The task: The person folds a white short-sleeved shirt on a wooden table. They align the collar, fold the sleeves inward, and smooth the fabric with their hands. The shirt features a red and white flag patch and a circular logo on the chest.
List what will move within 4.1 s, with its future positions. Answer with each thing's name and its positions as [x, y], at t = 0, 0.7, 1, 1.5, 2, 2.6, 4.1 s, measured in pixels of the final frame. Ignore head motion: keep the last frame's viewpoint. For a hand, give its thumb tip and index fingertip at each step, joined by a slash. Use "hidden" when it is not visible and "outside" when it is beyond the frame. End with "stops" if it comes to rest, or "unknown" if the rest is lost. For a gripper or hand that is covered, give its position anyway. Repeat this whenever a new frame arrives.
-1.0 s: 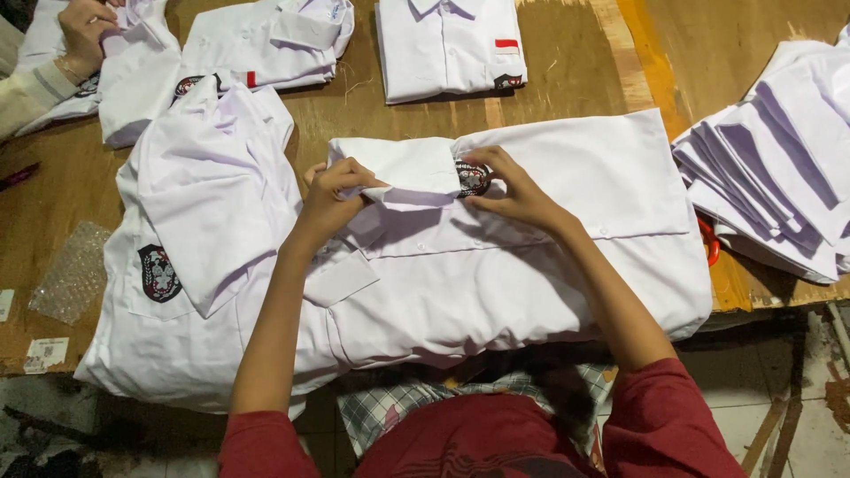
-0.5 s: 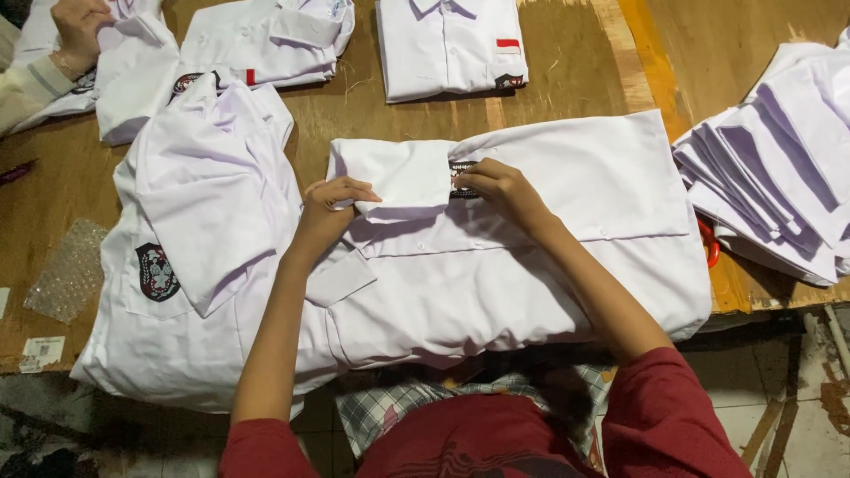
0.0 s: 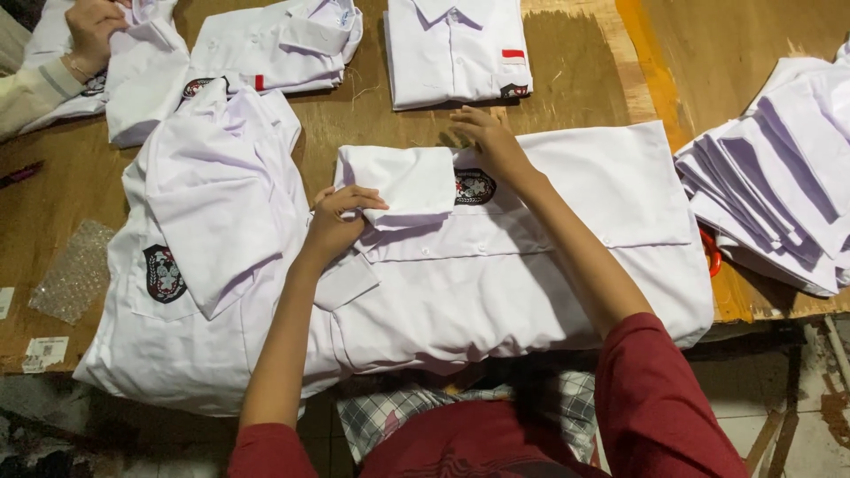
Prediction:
left hand: [375, 215]/[384, 211] [369, 223]/[347, 203] [391, 229]/[369, 188] [392, 230]/[366, 192] [390, 230]/[365, 193] [390, 230]/[366, 193] [311, 294]/[316, 314]
right hand: [472, 142]/[447, 127] [450, 217]/[439, 192] [400, 220]/[383, 197] [399, 235]/[377, 209] [408, 220]/[384, 197] [425, 163]/[422, 141] [327, 217]/[325, 206]

